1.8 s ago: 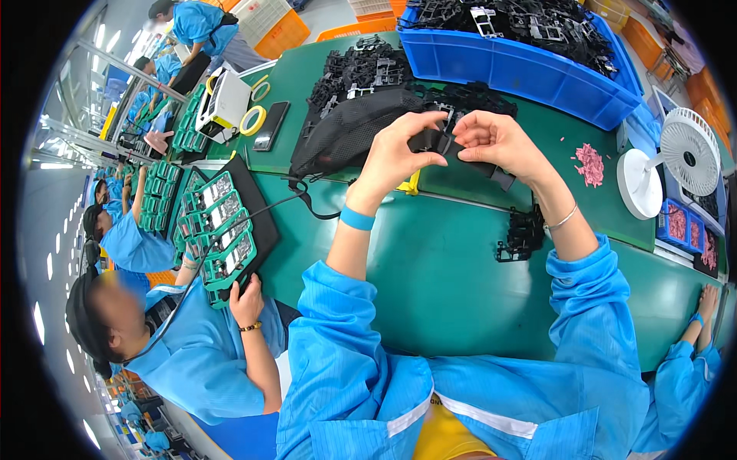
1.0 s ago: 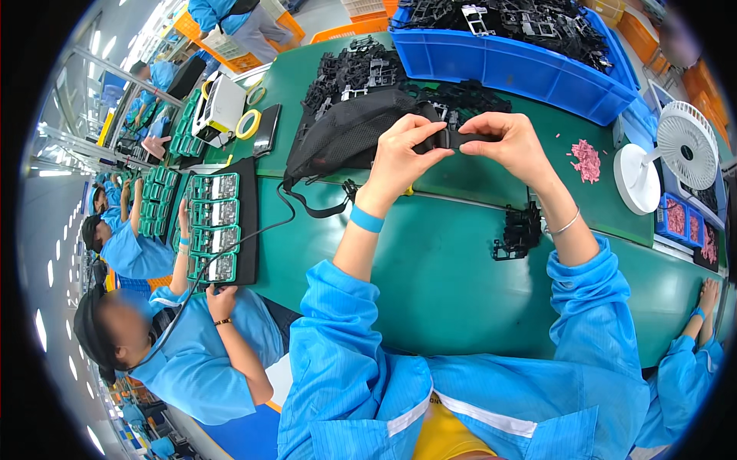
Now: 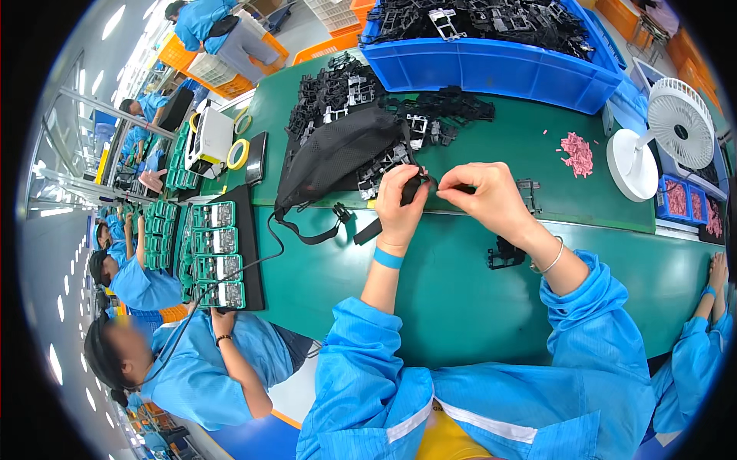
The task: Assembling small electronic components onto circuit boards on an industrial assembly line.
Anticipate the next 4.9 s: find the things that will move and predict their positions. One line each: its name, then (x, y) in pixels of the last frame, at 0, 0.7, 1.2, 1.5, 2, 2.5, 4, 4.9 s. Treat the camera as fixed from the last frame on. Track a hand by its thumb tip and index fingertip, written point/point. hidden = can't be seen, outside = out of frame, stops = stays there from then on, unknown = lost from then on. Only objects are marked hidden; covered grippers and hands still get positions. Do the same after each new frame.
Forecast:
left hand: (424, 183)/(413, 170) (424, 191)/(406, 178) (436, 188)/(434, 167) (448, 183)/(441, 160) (447, 176)/(437, 152) (458, 167)/(449, 146) (431, 143)/(436, 130) (390, 125)/(390, 121)
right hand: (447, 191)/(447, 187) (433, 195)/(433, 182) (458, 182)/(448, 186) (458, 171)/(456, 168) (461, 163)/(458, 160) (458, 157)/(449, 138) (460, 153)/(457, 131) (463, 153)/(465, 124)

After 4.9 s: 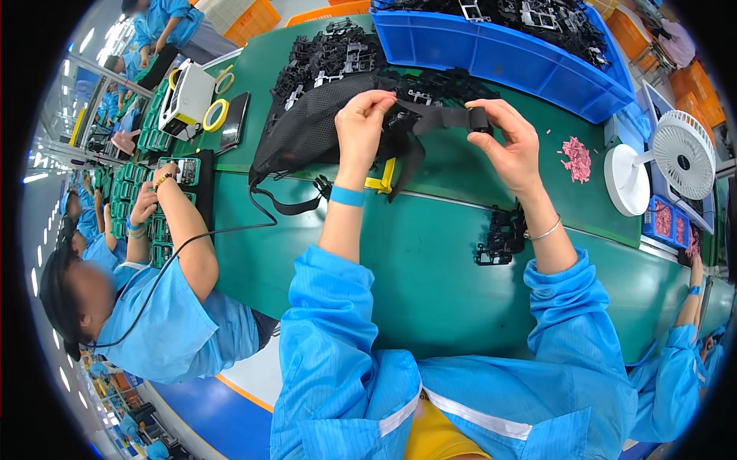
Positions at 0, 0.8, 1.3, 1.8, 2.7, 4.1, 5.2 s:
black waist bag with strap: (313, 127) (317, 120) (327, 119) (316, 133) (330, 123) (241, 213) (260, 314)
left hand: (387, 98)/(388, 93) (400, 122)/(403, 133) (372, 152)/(369, 158) (269, 206)/(258, 189) (269, 173)/(265, 165) (149, 145)/(168, 143) (183, 253)/(204, 248)
right hand: (468, 138)/(475, 108) (480, 152)/(482, 120) (464, 182)/(455, 141) (347, 225)/(330, 197) (281, 135)/(277, 149) (147, 87)/(175, 102) (176, 237)/(170, 219)

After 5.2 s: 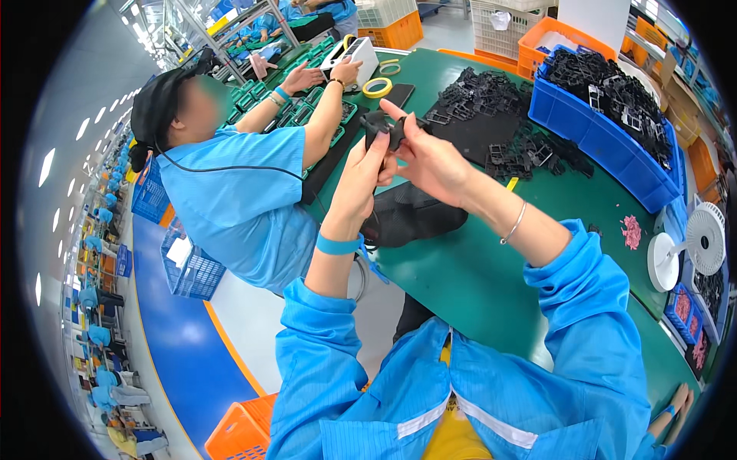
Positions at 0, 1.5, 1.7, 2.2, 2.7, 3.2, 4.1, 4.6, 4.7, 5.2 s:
black waist bag with strap: (409, 215) (422, 234) (420, 233) (413, 226) (414, 225) (404, 221) (388, 219) (387, 216) (389, 216) (406, 207)
left hand: (383, 134)/(397, 144) (435, 202)/(439, 174) (442, 207)/(441, 198) (444, 215)/(439, 196) (421, 203)/(421, 199) (343, 190)/(348, 191) (418, 236)/(423, 216) (431, 240)/(428, 227) (428, 239)/(428, 228) (432, 244)/(430, 233)
right hand: (411, 113)/(381, 109) (449, 216)/(452, 189) (451, 231)/(454, 202) (452, 236)/(449, 203) (454, 228)/(456, 203) (501, 210)/(500, 200) (432, 239)/(433, 215) (445, 248)/(441, 224) (445, 247)/(441, 225) (467, 240)/(464, 217)

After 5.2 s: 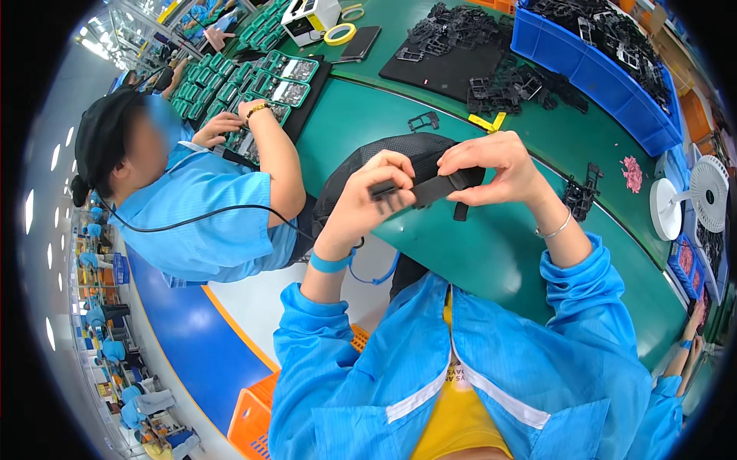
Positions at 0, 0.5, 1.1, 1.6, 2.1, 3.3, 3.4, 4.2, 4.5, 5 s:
black waist bag with strap: (380, 167) (383, 162) (373, 159) (376, 157) (368, 163) (374, 167) (374, 166) (382, 163) (388, 158) (324, 200)
left hand: (415, 204)/(412, 193) (419, 207)/(408, 190) (428, 178)/(413, 151) (424, 171)/(412, 141) (426, 169)/(420, 151) (470, 187)/(452, 154) (470, 176)/(450, 148) (399, 182)/(399, 162) (389, 176)/(389, 157) (405, 174)/(407, 132)
right hand: (454, 198)/(448, 173) (465, 188)/(459, 166) (442, 161)/(437, 127) (451, 166)/(437, 121) (442, 191)/(430, 151) (456, 144)/(445, 119) (455, 143)/(444, 116) (455, 175)/(443, 145) (451, 184)/(432, 138) (395, 210)/(386, 192)

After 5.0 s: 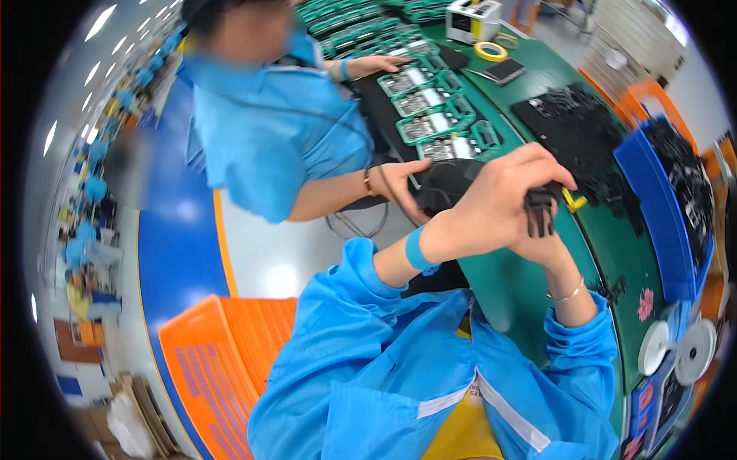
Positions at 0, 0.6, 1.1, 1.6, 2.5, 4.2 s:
black waist bag with strap: (451, 186) (315, 316) (159, 347) (154, 327) (245, 340) hidden
black tray of four green circuit board housings: (428, 113) (428, 113) (428, 113) (428, 113) (428, 113) (448, 158)
left hand: (543, 210)/(566, 186) (405, 341)/(398, 368) (228, 305)/(174, 318) (150, 329)/(152, 328) (237, 335)/(240, 338) (407, 97)/(395, 98)
right hand: (489, 228)/(491, 210) (308, 335)/(305, 318) (82, 346)/(92, 331) (108, 313)/(118, 314) (240, 320)/(237, 311) (478, 215)/(503, 206)

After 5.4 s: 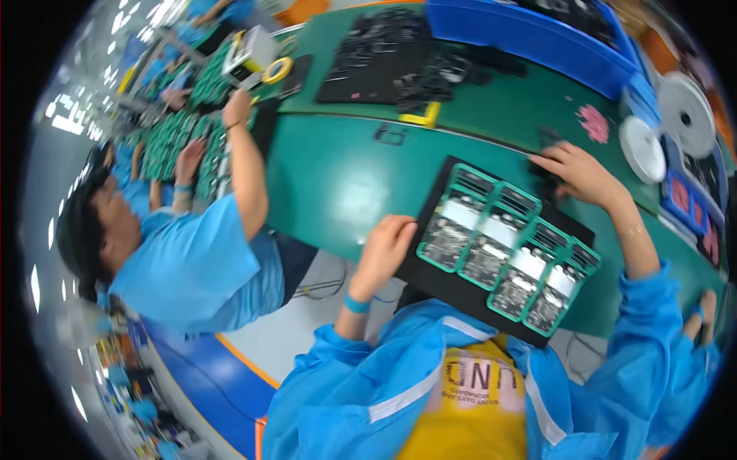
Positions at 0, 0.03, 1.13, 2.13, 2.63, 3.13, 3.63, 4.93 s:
stack of black plastic frames: (546, 179) (546, 180) (458, 295) (398, 255) (391, 253) (390, 257) (389, 258) (403, 269)
single black plastic frame: (549, 137) (549, 137) (549, 137) (539, 180) (465, 225) (448, 255) stops
left hand: (411, 228)/(410, 224) (410, 230)/(409, 225) (439, 267)/(462, 250) (378, 239)/(397, 226) (386, 245)/(391, 223) (397, 255)/(388, 233) (404, 257)/(391, 237) (415, 273)/(414, 250)
right hand: (564, 194)/(534, 157) (565, 196)/(535, 159) (527, 301)/(544, 271) (551, 189)/(552, 181) (491, 230)/(492, 223) (455, 263)/(455, 262) (436, 270)/(437, 254) (469, 280)/(472, 273)

